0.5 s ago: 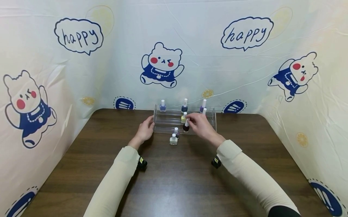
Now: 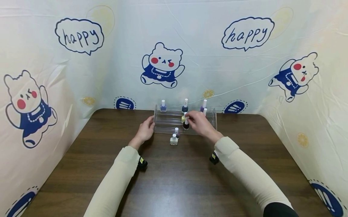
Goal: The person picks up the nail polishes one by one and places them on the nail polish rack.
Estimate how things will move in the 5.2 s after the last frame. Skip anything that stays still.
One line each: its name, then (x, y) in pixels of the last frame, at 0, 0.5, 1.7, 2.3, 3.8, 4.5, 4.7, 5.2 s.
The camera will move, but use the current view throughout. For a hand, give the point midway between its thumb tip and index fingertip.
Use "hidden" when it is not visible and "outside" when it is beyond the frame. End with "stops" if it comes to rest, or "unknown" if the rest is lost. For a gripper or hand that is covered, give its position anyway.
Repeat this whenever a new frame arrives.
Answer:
dark purple nail polish bottle: (177, 133) (177, 133) (177, 133) (177, 133) (169, 128) (164, 114) stops
right hand: (180, 118) (179, 121) (180, 120) (175, 125) (165, 122) (158, 110) stops

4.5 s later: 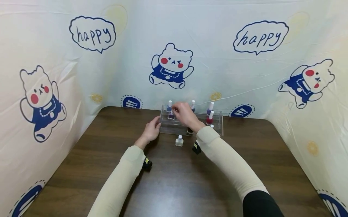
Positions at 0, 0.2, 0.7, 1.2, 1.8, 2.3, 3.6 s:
pale clear nail polish bottle: (179, 141) (179, 141) (179, 141) (179, 141) (179, 141) (180, 141) (169, 125)
right hand: (166, 110) (165, 109) (164, 111) (164, 112) (170, 131) (173, 136) (163, 121)

